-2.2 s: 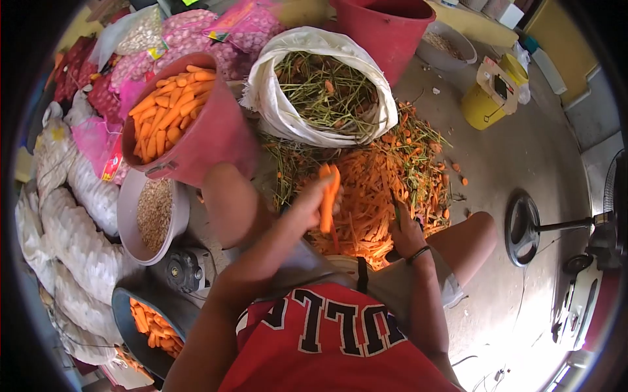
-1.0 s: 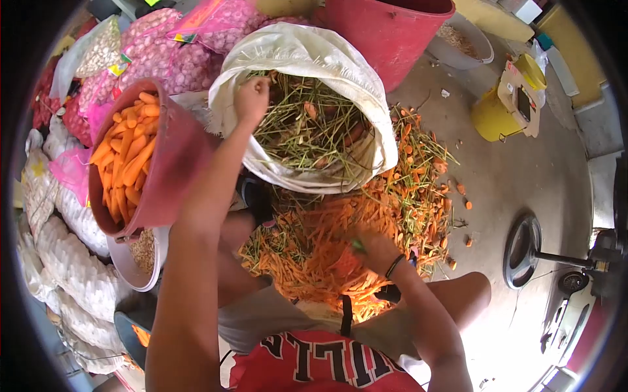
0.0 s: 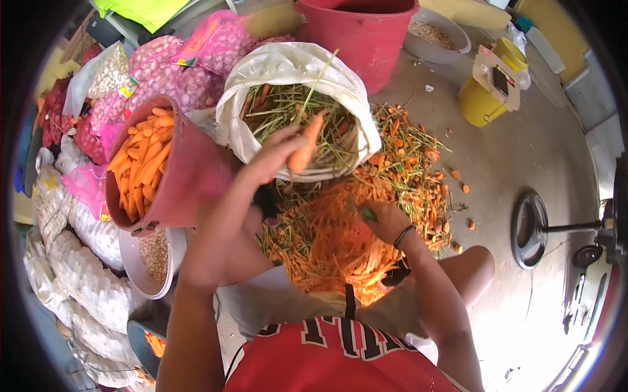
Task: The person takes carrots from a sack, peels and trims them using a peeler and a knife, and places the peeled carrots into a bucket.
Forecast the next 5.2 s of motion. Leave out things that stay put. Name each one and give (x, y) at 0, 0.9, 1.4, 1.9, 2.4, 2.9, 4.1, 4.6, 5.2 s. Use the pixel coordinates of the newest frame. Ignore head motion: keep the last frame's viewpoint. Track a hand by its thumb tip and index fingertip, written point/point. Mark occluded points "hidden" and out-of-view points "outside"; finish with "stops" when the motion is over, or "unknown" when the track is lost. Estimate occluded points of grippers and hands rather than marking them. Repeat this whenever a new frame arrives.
medium carrot with thin stem: (330, 177) (334, 239) (333, 238) (335, 241) (337, 244) (337, 242) (335, 249) (336, 246) (332, 240)
orange-red Y-shaped peeler: (355, 231) (355, 242) (375, 215) (376, 213) (376, 214) (381, 214) (374, 220) stops
green-handled knife: (368, 214) (382, 231) (410, 207) (406, 207) (408, 208) (413, 209) (401, 215) (410, 213) (410, 211)
left hand: (304, 138)/(309, 133) (328, 217)/(336, 206) (334, 221)/(343, 213) (340, 223)/(348, 217) (341, 224)/(347, 216) (338, 224)/(347, 219) (342, 229)/(352, 226) (339, 225)/(350, 223) (332, 219)/(341, 212)
right hand: (363, 216)/(364, 207) (351, 244)/(371, 216) (374, 213)/(401, 192) (375, 209)/(404, 187) (375, 214)/(403, 193) (380, 211)/(410, 191) (370, 218)/(399, 196) (370, 222)/(402, 197) (377, 215)/(409, 192)

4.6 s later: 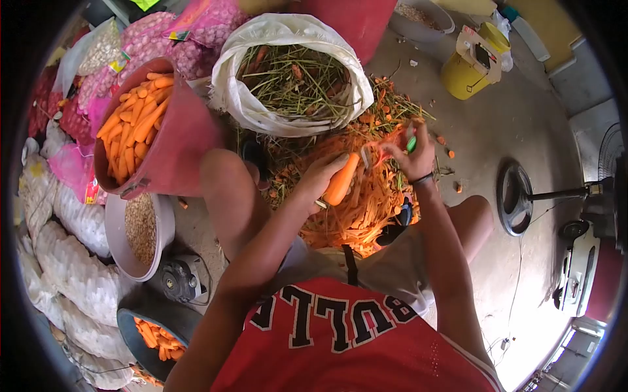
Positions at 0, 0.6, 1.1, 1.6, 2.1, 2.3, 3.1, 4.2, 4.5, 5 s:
orange-red Y-shaped peeler: (383, 149) (380, 153) (352, 183) (387, 147) (381, 152) (362, 171) (376, 151) hidden hidden hidden
green-handled knife: (411, 142) (410, 143) (378, 166) (417, 138) (410, 141) (385, 161) (407, 140) (379, 187) (378, 198) (377, 196)
left hand: (346, 155)/(354, 158) (338, 151)/(345, 148) (343, 157)/(353, 157) (346, 160)/(355, 161) (343, 157)/(353, 158) (346, 160)/(355, 162) (354, 173)/(352, 159) (356, 189)/(357, 161) (357, 197)/(358, 168) (354, 197)/(356, 173)
right hand: (375, 151)/(402, 130) (381, 146)/(407, 127) (351, 180)/(373, 146) (385, 143)/(413, 126) (378, 144)/(405, 127) (359, 172)/(384, 140) (387, 142)/(406, 130) (375, 180)/(366, 180) (364, 187)/(359, 188) (368, 187)/(361, 206)

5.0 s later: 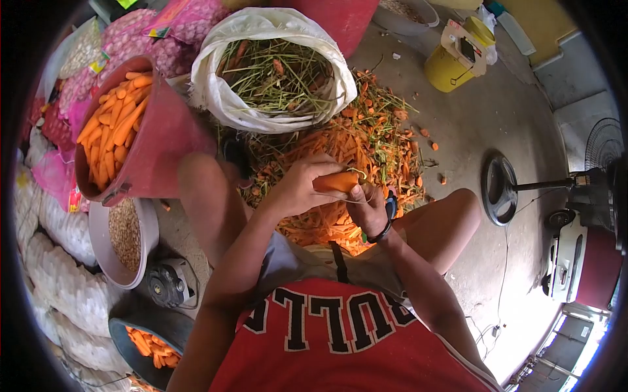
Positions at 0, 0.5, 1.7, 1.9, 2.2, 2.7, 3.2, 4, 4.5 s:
large thick carrot: hidden hidden hidden hidden hidden hidden (243, 78) (334, 159) (340, 173)
orange-red Y-shaped peeler: hidden hidden (360, 112) (341, 124) (327, 131) (326, 141) (330, 158) hidden hidden
green-handled knife: (364, 193) (360, 197) (395, 108) (374, 118) (353, 122) (346, 132) (345, 145) (369, 167) (366, 187)
left hand: (341, 195)/(342, 170) (338, 195)/(341, 168) (289, 64)/(291, 63) (238, 51)/(238, 49) (224, 74)/(218, 71) (227, 72)/(220, 68) (249, 73)/(249, 81) (351, 162)/(338, 143) (353, 192)/(344, 163)
right hand: (355, 184)/(348, 204) (355, 182)/(352, 207) (375, 108)/(373, 105) (362, 117)/(359, 113) (346, 121)/(344, 115) (345, 134)/(341, 126) (346, 147)/(344, 140) (369, 172)/(371, 167) (369, 199)/(379, 203)

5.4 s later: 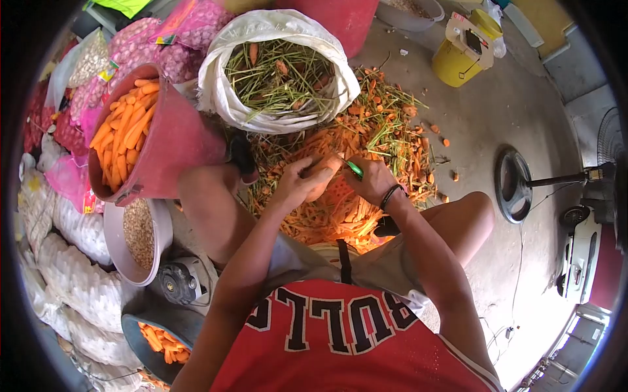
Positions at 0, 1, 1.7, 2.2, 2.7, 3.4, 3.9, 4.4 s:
large thick carrot: (322, 174) (319, 179) (319, 181) (317, 180) (317, 183) (319, 187) stops
orange-red Y-shaped peeler: hidden (333, 189) (329, 192) (344, 175) (344, 176) (335, 187) (346, 176) (360, 153)
green-handled knife: (352, 168) (357, 161) (352, 168) (371, 155) (373, 156) (358, 162) (369, 152) (389, 137)
left hand: (329, 171)/(326, 162) (314, 164)/(321, 157) (314, 166)/(329, 165) (311, 163)/(326, 164) (315, 167)/(330, 170) (314, 169)/(330, 174) (320, 171)/(334, 178) (318, 171)/(334, 176)
right hand: (347, 172)/(350, 163) (339, 183)/(352, 157) (338, 186)/(348, 159) (346, 174)/(362, 146) (346, 176)/(362, 150) (338, 188)/(349, 147) (345, 177)/(360, 144) (360, 154)/(384, 135)

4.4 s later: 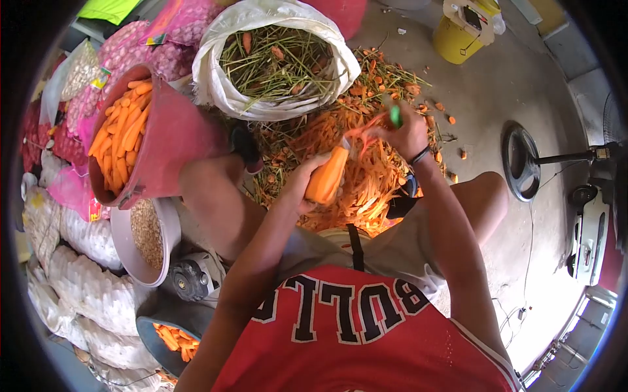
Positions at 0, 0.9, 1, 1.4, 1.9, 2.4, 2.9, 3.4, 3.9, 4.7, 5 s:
orange-red Y-shaped peeler: (365, 133) (361, 149) (342, 177) (360, 144) (342, 169) (339, 178) (345, 171) (360, 148) (347, 170) (348, 164) (373, 127)
green-handled knife: (394, 115) (394, 127) (369, 152) (394, 121) (372, 144) (363, 155) (366, 147) (391, 126) (371, 149) (377, 134) (402, 107)
left hand: (323, 154)/(340, 159) (320, 151)/(338, 153) (320, 147)/(337, 150) (320, 149)/(338, 149) (317, 150)/(337, 154) (324, 149)/(341, 150) (325, 154)/(336, 151) (319, 147)/(334, 147) (323, 145)/(339, 147) (323, 145)/(334, 143) (330, 151)/(340, 153)
right hand: (366, 134)/(389, 113) (363, 153)/(378, 117) (349, 178)/(357, 141) (365, 142)/(379, 116) (350, 165)/(363, 133) (344, 180)/(352, 142) (348, 171)/(357, 138) (362, 146)/(379, 118) (353, 162)/(366, 127) (354, 157)/(371, 128) (378, 122)/(396, 102)

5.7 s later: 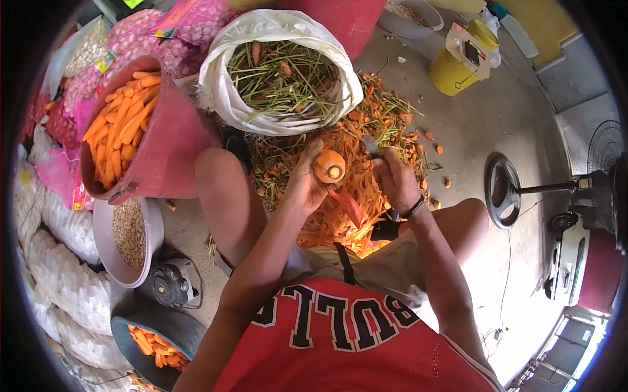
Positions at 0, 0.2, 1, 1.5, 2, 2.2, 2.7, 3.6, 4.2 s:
large thick carrot: (329, 167) (337, 173) (338, 174) (321, 165) (336, 177) (335, 178) (335, 183) (328, 184) (338, 181)
orange-red Y-shaped peeler: (346, 203) (340, 214) (340, 215) (341, 210) hidden hidden hidden hidden hidden
green-handled knife: (374, 152) (361, 170) (355, 190) (355, 190) (363, 169) (359, 168) (354, 176) (349, 202) (362, 207)
left hand: (314, 147)/(326, 145) (327, 147)/(339, 150) (331, 149)/(332, 159) (298, 145)/(319, 149) (329, 155)/(343, 153) (330, 158)/(341, 156) (334, 161)/(345, 161) (324, 151)/(334, 160) (302, 147)/(336, 160)
right hand: (369, 165)/(373, 154) (336, 200)/(364, 161) (333, 194)/(350, 184) (341, 191)/(348, 194) (336, 213)/(370, 160) (341, 212)/(367, 164) (334, 217)/(361, 169) (325, 216)/(349, 208) (341, 216)/(358, 201)

